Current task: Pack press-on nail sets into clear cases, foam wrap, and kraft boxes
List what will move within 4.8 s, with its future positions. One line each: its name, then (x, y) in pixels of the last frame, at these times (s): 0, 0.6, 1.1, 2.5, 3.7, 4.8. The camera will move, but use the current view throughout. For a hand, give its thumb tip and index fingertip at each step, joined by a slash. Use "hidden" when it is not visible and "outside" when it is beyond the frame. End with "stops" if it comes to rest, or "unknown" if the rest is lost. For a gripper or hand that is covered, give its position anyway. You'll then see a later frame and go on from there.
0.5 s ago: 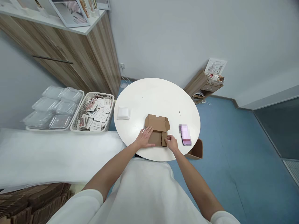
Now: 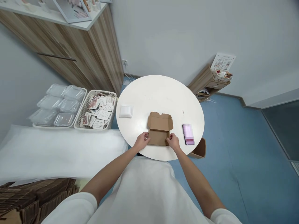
kraft cardboard box: (159, 130) (161, 129) (163, 126) (165, 120) (165, 123) (163, 124)
white foam-wrapped packet: (126, 111) (126, 111) (126, 111) (127, 111) (166, 130) (167, 131)
left hand: (150, 139)/(149, 135) (152, 137)/(151, 133) (154, 138)/(153, 133) (123, 114)/(118, 111) (164, 130)/(161, 128) (164, 132)/(162, 129)
right hand: (169, 139)/(170, 138) (171, 137)/(171, 136) (174, 137)/(172, 135) (131, 114)/(135, 111) (176, 130)/(178, 127) (172, 132)/(173, 131)

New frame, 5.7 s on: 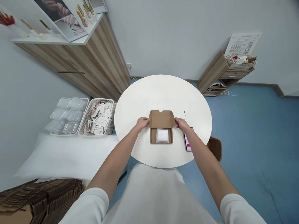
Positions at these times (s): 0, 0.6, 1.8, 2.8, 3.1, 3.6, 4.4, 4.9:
kraft cardboard box: (162, 128) (162, 126) (161, 136) stops
left hand: (150, 119)/(150, 120) (150, 122)/(151, 120) (150, 134)/(151, 131) (150, 136)/(148, 135) (151, 138)/(152, 140) (152, 135)/(152, 131) stops
right hand: (175, 118)/(173, 120) (173, 121)/(172, 118) (179, 141)/(170, 134) (172, 137)/(175, 133) (174, 140)/(172, 136) (174, 136)/(172, 133) (174, 134)/(172, 135) (174, 138)/(171, 134)

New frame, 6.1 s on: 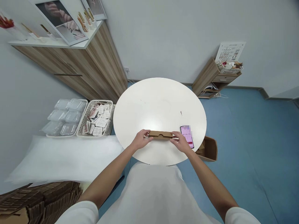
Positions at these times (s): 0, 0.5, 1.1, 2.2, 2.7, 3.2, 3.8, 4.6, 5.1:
kraft cardboard box: (161, 135) (160, 135) (159, 132) (160, 138) (162, 142) (191, 141) (254, 154) (216, 143) hidden
left hand: (152, 138)/(151, 132) (150, 136)/(146, 130) (150, 132)/(149, 133) (152, 139)/(150, 137) (154, 139)/(153, 138) (181, 134)/(178, 131) (251, 149)/(241, 144) (162, 150)/(158, 147) (156, 153)/(154, 149)
right hand: (171, 139)/(170, 133) (172, 138)/(172, 131) (170, 135)/(170, 136) (168, 142)/(172, 135) (166, 149)/(171, 142) (199, 153)/(200, 147) (260, 170)/(260, 168) (192, 150)/(192, 144) (184, 145)/(187, 140)

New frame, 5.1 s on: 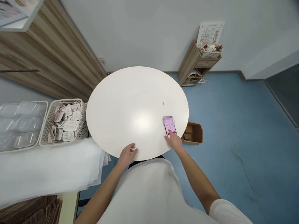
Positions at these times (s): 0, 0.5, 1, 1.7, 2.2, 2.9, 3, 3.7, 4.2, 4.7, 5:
card of purple and amber press-on nails: hidden hidden hidden hidden (70, 127) (111, 129) (113, 130) (92, 130) (88, 130) (139, 139) (146, 136)
white press-on nail card: hidden hidden hidden hidden (61, 131) (86, 128) (90, 127) (56, 129) hidden hidden hidden
left hand: (137, 149)/(136, 145) (123, 146)/(121, 143) (74, 155)/(80, 153) (58, 129)/(65, 128) (59, 130)/(63, 129) (95, 133)/(96, 129) (98, 132)/(94, 128) (71, 131)/(62, 125) (85, 135)/(96, 133) (133, 140)/(134, 140) (142, 138)/(140, 138)
right hand: (166, 136)/(169, 130) (147, 133)/(144, 127) (99, 138)/(96, 134) (71, 132)/(71, 125) (68, 132)/(69, 126) (115, 135)/(112, 128) (117, 136)/(114, 129) (94, 135)/(93, 127) (87, 139)/(91, 122) (138, 152)/(148, 129) (155, 136)/(153, 129)

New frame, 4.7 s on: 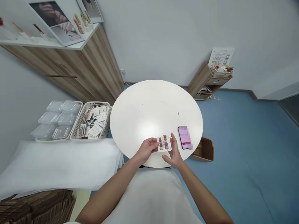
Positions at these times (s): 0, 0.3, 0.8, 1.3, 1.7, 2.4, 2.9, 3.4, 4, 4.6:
card of purple and amber press-on nails: (164, 143) (169, 141) (171, 143) (165, 142) (163, 137) (162, 144) (162, 140) (165, 141) (169, 141) (160, 138)
left hand: (160, 143)/(159, 143) (166, 142)/(164, 142) (165, 145)/(164, 145) (160, 141)/(160, 142) (158, 141)/(157, 141) (159, 141)/(159, 143) (156, 139)/(157, 141) (160, 147)/(158, 136) (165, 149)/(165, 135) (155, 145)/(155, 132)
right hand: (164, 155)/(172, 135) (179, 142)/(175, 136) (176, 139)/(172, 135) (173, 138)/(169, 134) (167, 139)/(167, 133) (168, 139)/(166, 132) (166, 149)/(169, 134) (171, 149)/(170, 135) (175, 149)/(172, 134) (165, 144)/(163, 131)

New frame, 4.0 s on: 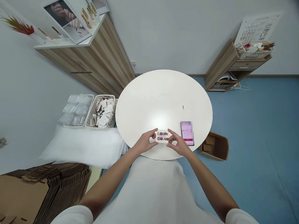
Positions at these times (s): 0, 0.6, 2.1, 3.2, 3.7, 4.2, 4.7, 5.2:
card of purple and amber press-on nails: (163, 136) (155, 132) (125, 114) stops
left hand: (158, 143)/(159, 129) (149, 138)/(151, 126) (121, 118)/(123, 110) (120, 120)/(118, 112) (101, 139)/(101, 134) (62, 132)/(69, 129) (60, 126)/(73, 122) (56, 128)/(67, 122)
right hand: (168, 145)/(168, 129) (160, 138)/(159, 125) (127, 118)/(129, 111) (126, 120)/(129, 113) (115, 127)/(116, 125) (80, 126)/(85, 122) (78, 121)/(83, 116) unknown

